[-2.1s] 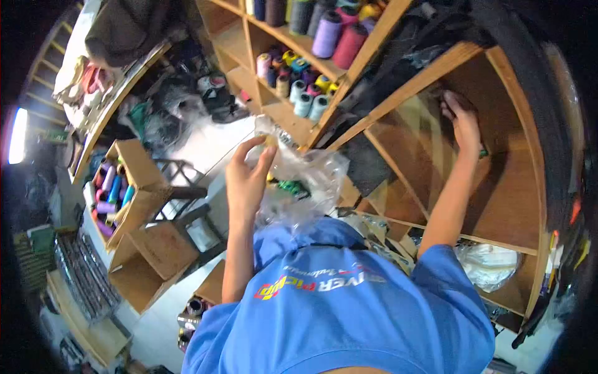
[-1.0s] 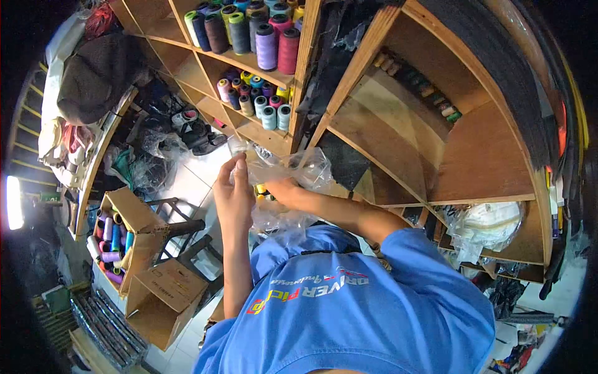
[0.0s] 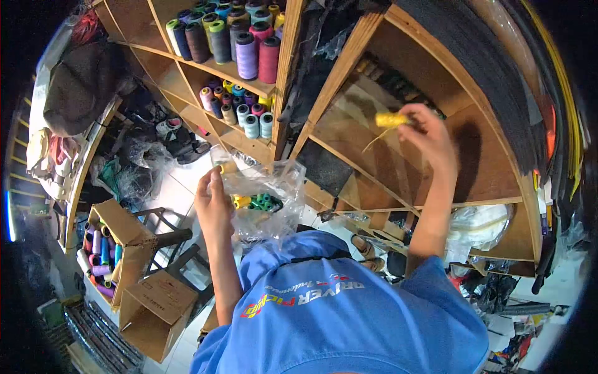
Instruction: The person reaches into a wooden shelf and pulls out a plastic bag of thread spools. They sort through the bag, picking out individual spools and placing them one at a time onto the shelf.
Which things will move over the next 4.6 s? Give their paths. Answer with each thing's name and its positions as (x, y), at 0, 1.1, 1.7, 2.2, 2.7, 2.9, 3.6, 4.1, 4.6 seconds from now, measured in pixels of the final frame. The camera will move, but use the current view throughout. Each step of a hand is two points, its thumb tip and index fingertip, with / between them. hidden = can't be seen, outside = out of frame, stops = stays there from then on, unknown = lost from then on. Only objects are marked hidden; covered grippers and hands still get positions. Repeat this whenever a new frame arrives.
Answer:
clear plastic bag of thread spools: (264, 198) (257, 201) (251, 202) (245, 207) (253, 209) (259, 210) (261, 206) (256, 209) (253, 207)
left hand: (215, 172)/(224, 170) (205, 180)/(213, 178) (202, 183)/(209, 180) (194, 183)/(205, 178) (201, 187)/(213, 183) (204, 183)/(216, 179) (209, 181)/(219, 178) (203, 192)/(212, 189) (200, 188)/(208, 183)
right hand: (401, 129)/(401, 113) (395, 80)/(397, 68) (394, 72)/(399, 64) (245, 215)/(243, 202) (260, 211)/(252, 203) (265, 215)/(257, 206) (396, 104)/(405, 101) (395, 82)/(408, 77) (400, 90)/(408, 89)

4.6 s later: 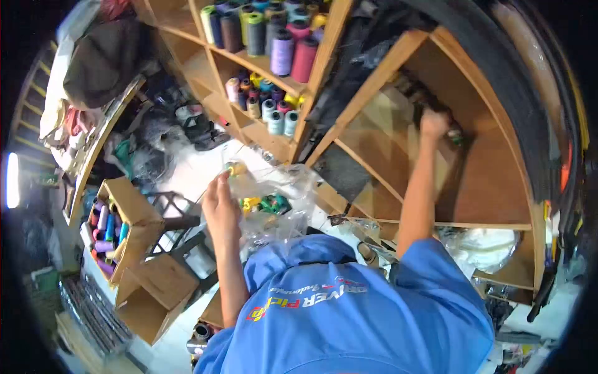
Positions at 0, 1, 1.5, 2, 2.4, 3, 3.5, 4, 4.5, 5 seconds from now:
clear plastic bag of thread spools: (273, 204) (278, 205) (285, 198) (284, 197) (279, 196) (275, 202) (281, 201) (289, 199) (287, 200) (278, 200)
teal thread spool: hidden (295, 196) (439, 118) hidden hidden hidden hidden hidden hidden hidden
green thread spool: hidden hidden hidden hidden hidden hidden (324, 171) (440, 119) hidden hidden
left hand: (221, 178)/(230, 174) (232, 169)/(245, 168) (234, 168)/(247, 169) (233, 170)/(244, 171) (228, 171)/(240, 170) (228, 172)/(239, 171) (229, 171)/(244, 171) (235, 170)/(249, 172) (232, 173)/(244, 174) (224, 169)/(238, 170)
right hand: (427, 105)/(434, 105) (303, 203)/(288, 180) (435, 118)/(445, 119) (428, 105)/(440, 109) (429, 109)/(441, 110) (276, 203)/(274, 201) (326, 176)/(327, 165) (438, 117)/(451, 121) (430, 114)/(439, 119) (270, 211)/(258, 201)

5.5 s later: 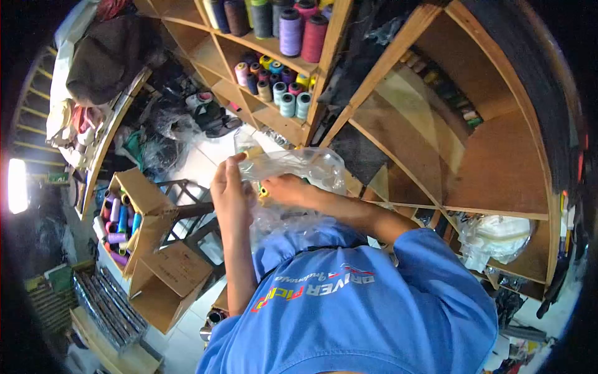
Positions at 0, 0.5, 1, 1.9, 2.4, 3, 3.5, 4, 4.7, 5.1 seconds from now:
clear plastic bag of thread spools: (292, 185) (300, 182) (305, 183) (293, 182) (297, 179) (308, 174) (316, 177) (305, 176) (305, 179) (301, 179)
golden yellow thread spool: (264, 194) (450, 109) hidden hidden hidden hidden hidden hidden hidden hidden
orange-yellow thread spool: hidden hidden hidden hidden hidden (299, 187) (466, 111) (456, 104) stops
left hand: (229, 159)/(246, 158) (239, 152)/(254, 157) (244, 155)/(259, 160) (236, 149)/(253, 154) (245, 155)/(259, 158) (250, 143)/(265, 150) (259, 142)/(271, 149) (250, 147)/(264, 152) (250, 146)/(267, 151) (245, 153)/(262, 157)
right hand: (269, 188)/(268, 182) (452, 110)/(456, 107) (453, 98)/(463, 105) (303, 182)/(287, 174) (262, 167)/(262, 157) (298, 195)/(299, 182) (464, 110)/(467, 113) (457, 105)/(464, 111) (302, 183)/(292, 177) (258, 171)/(257, 164)

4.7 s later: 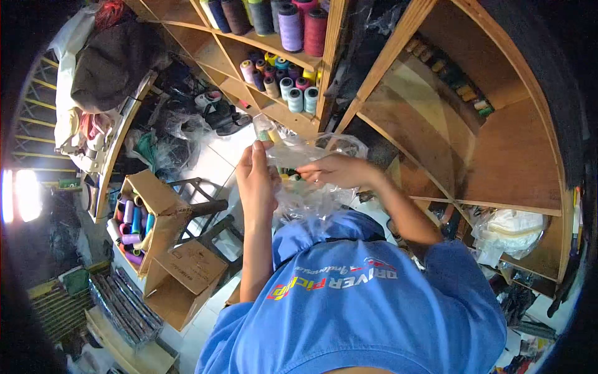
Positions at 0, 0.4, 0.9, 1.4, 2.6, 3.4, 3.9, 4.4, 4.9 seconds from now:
clear plastic bag of thread spools: (313, 176) (309, 176) (319, 178) (324, 180) (315, 175) (313, 177) (317, 174) (321, 171) (313, 170)
golden yellow thread spool: hidden hidden hidden (361, 167) (475, 104) stops
green thread spool: hidden hidden hidden hidden hidden hidden (300, 188) (493, 119) (478, 109)
left hand: (256, 145)/(274, 149) (251, 153)/(269, 155) (264, 147)/(278, 152) (276, 138)/(289, 144) (259, 150)/(273, 154) (259, 151)/(274, 155) (259, 141)/(272, 146) (271, 134)/(285, 143) (261, 140)/(275, 146)
right hand: (311, 179)/(301, 173) (267, 168)/(266, 161) (272, 171)/(271, 164) (370, 168)/(367, 152) (471, 101)/(483, 111) (273, 159)/(271, 152) (305, 192)/(307, 177) (493, 120)/(497, 125) (481, 106)/(489, 111)

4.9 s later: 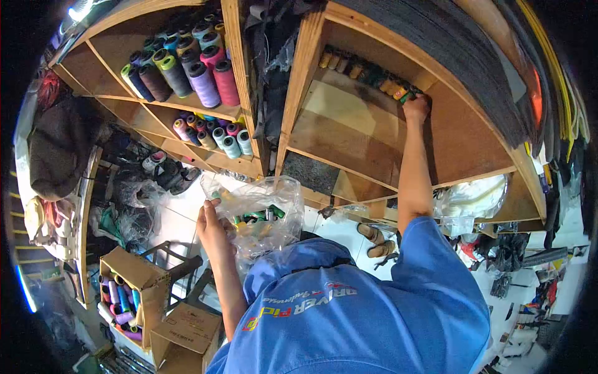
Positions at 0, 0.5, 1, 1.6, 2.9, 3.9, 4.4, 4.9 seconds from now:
clear plastic bag of thread spools: (260, 215) (261, 213) (261, 221) (239, 232) (249, 222) (244, 216) (245, 218) (253, 222)
left hand: (205, 202)/(219, 203) (207, 200)/(221, 201) (205, 201)/(222, 202) (183, 219)/(202, 218) (195, 209)/(213, 210) stops
right hand: (408, 93)/(418, 94) (405, 106)/(408, 110) (246, 214)/(242, 208) (207, 222)/(192, 211) (416, 104)/(422, 95) (406, 95)/(415, 93) (404, 85)/(412, 87) (232, 230)/(224, 227)

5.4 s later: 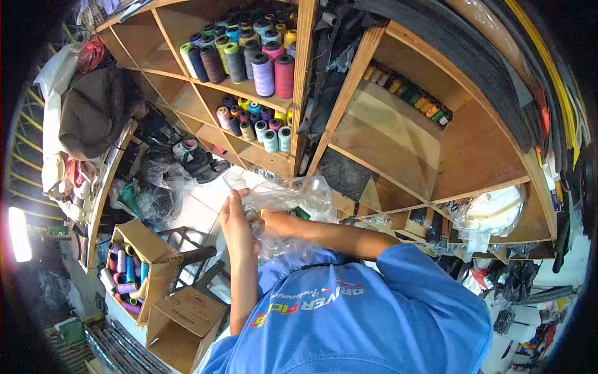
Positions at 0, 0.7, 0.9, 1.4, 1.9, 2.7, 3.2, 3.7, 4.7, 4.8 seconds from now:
clear plastic bag of thread spools: (285, 210) (279, 211) (276, 216) (273, 220) (271, 215) (274, 217) (277, 214) (285, 205) (273, 203) (274, 204)
yellow thread spool: hidden (356, 118) (378, 79) hidden hidden hidden hidden hidden hidden hidden
light yellow thread spool: hidden hidden hidden hidden hidden hidden (268, 230) (396, 84) (380, 83) hidden
left hand: (231, 189)/(246, 192) (223, 200)/(239, 199) (221, 205)/(237, 204) (216, 213)/(233, 212) (215, 210)/(231, 208) (222, 203)/(238, 200) (217, 203)/(234, 203) (230, 192)/(242, 193) (220, 197)/(234, 197) (220, 196)/(234, 195)
right hand: (250, 220)/(248, 220) (357, 122)/(356, 119) (377, 79)/(380, 88) (367, 81)/(370, 87) (369, 83)/(372, 87) (245, 208)/(240, 204) (269, 233)/(267, 221) (395, 87)/(398, 80) (379, 76)/(381, 73) (367, 96)/(359, 96)

